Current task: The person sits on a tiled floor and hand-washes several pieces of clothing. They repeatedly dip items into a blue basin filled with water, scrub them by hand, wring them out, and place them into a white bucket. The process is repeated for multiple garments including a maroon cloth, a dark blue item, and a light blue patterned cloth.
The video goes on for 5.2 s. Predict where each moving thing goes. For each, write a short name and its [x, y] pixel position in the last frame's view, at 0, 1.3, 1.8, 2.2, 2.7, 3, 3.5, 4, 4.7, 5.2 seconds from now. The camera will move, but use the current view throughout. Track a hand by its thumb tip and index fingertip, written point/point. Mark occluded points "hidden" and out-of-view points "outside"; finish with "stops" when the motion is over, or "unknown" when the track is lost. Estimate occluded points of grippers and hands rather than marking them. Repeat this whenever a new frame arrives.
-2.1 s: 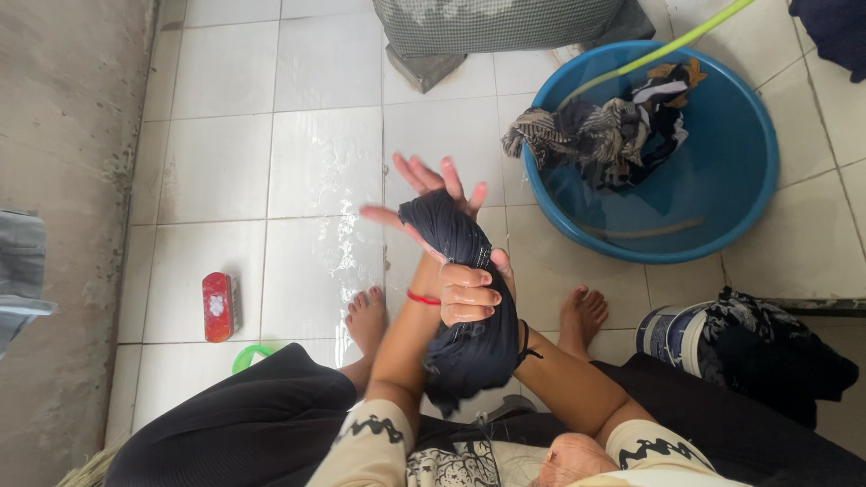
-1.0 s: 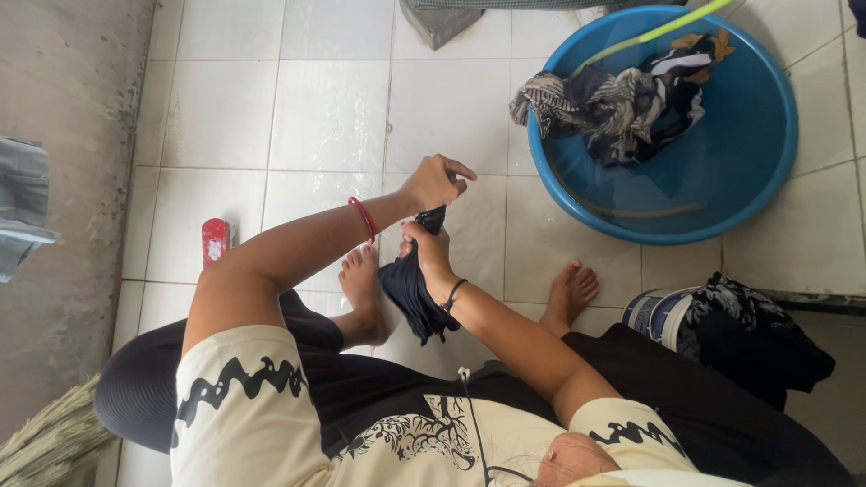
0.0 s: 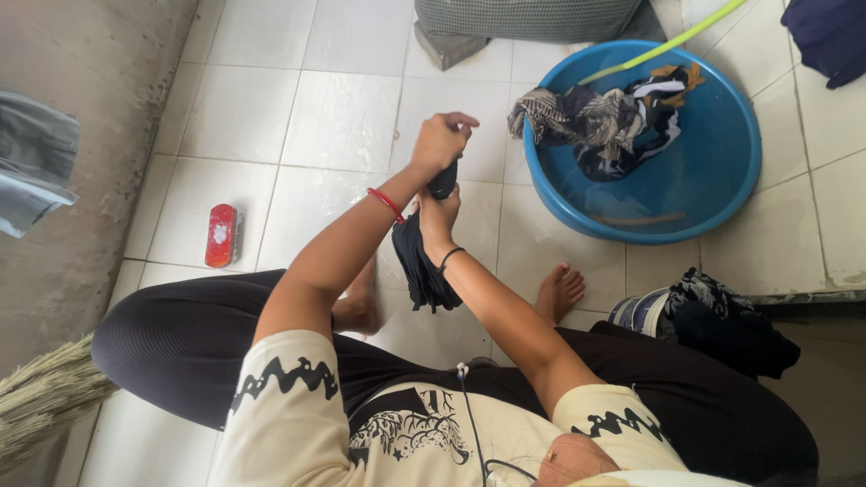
dark navy garment with patterned trim: [428, 233] [438, 192] [434, 171] [423, 143] [443, 207] [463, 231] [417, 130] [490, 130] [434, 130] [419, 116]
left hand: [468, 128]/[475, 125] [441, 226]/[438, 212] [447, 148]/[452, 158] [444, 123]/[452, 123] [504, 161]/[494, 154] [489, 171]/[473, 166] [416, 113]/[423, 127] [485, 179]/[478, 178] [470, 125]/[466, 124] [478, 134]/[455, 89]
right hand: [416, 182]/[432, 181] [526, 142]/[478, 144] [440, 249]/[430, 231] [451, 223]/[438, 170] [484, 171]/[444, 166] [512, 155]/[486, 156] [504, 130]/[512, 113] [396, 246]/[417, 236] [448, 237]/[441, 200] [500, 153]/[467, 147]

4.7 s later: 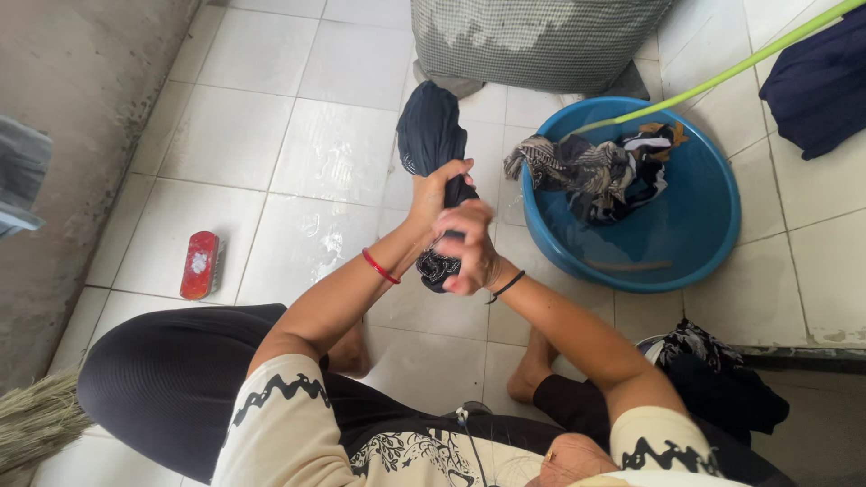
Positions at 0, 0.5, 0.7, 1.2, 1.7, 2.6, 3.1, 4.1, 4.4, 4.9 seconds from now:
dark navy garment with patterned trim: [436, 169] [420, 152] [427, 170] [420, 170] [459, 164] [510, 202] [523, 231] [496, 180] [484, 153] outside
left hand: [468, 164]/[464, 163] [481, 177]/[458, 132] [499, 192]/[493, 162] [460, 161]/[454, 124] [468, 146]/[480, 140] [501, 247]/[502, 239] [498, 254]/[500, 248] [488, 203]/[483, 201] [508, 169]/[500, 167] [789, 330]/[746, 370]
right hand: [448, 275]/[443, 239] [496, 193]/[461, 184] [492, 200]/[435, 192] [534, 187]/[536, 169] [508, 225]/[557, 205] [425, 299]/[418, 297] [423, 292]/[427, 291] [405, 265]/[400, 265] [438, 262]/[427, 265] outside

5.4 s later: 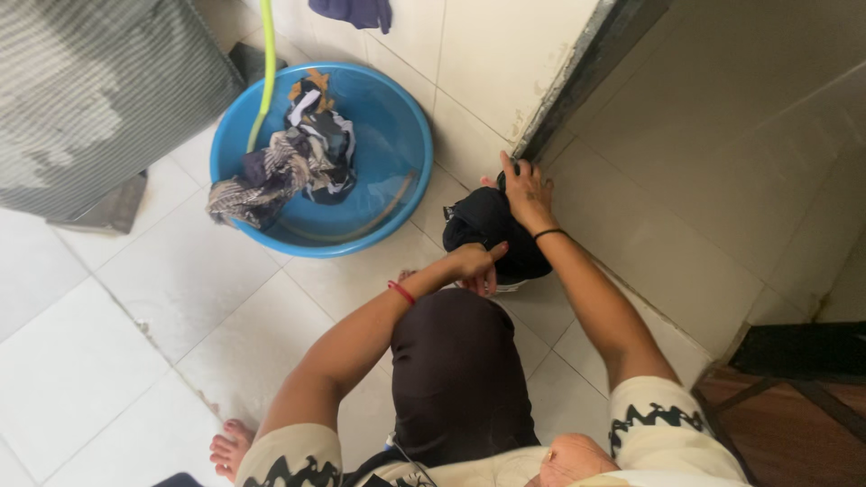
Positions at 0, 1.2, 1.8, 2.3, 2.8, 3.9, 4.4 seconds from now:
dark navy garment with patterned trim: [490, 225] [454, 226] stops
dark indigo cloth: hidden hidden hidden [245, 81] [170, 302] [248, 386] [219, 399]
left hand: [506, 243]/[491, 289] [184, 161]/[225, 166] [157, 163]/[196, 163] [167, 170]/[50, 101] [171, 263]/[87, 254] [213, 315]/[198, 317] outside/[95, 286]
right hand: [502, 185]/[505, 156] outside unknown

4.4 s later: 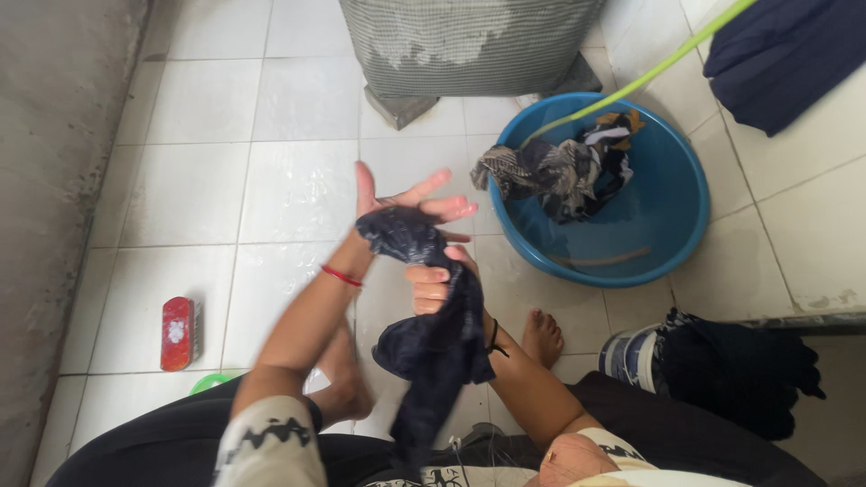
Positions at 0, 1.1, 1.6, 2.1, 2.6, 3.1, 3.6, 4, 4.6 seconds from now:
dark indigo cloth: [436, 318] [400, 333] [387, 299] [390, 282] [352, 235] [387, 230] [399, 251] [389, 232] [477, 327]
left hand: [351, 164]/[446, 173] [417, 255]/[426, 257] [401, 215]/[408, 204] [348, 195]/[351, 186] [368, 229]/[366, 199] [425, 261]/[421, 250] [417, 230]/[416, 245] [410, 216]/[411, 217] [472, 279]/[459, 277]
right hand: [454, 248]/[447, 277] [370, 300]/[371, 302] [380, 256]/[399, 244] [361, 249]/[384, 224] [391, 231]/[342, 215] [477, 209]/[420, 210] [400, 308]/[397, 290] [457, 257]/[418, 199] [441, 279]/[387, 281]

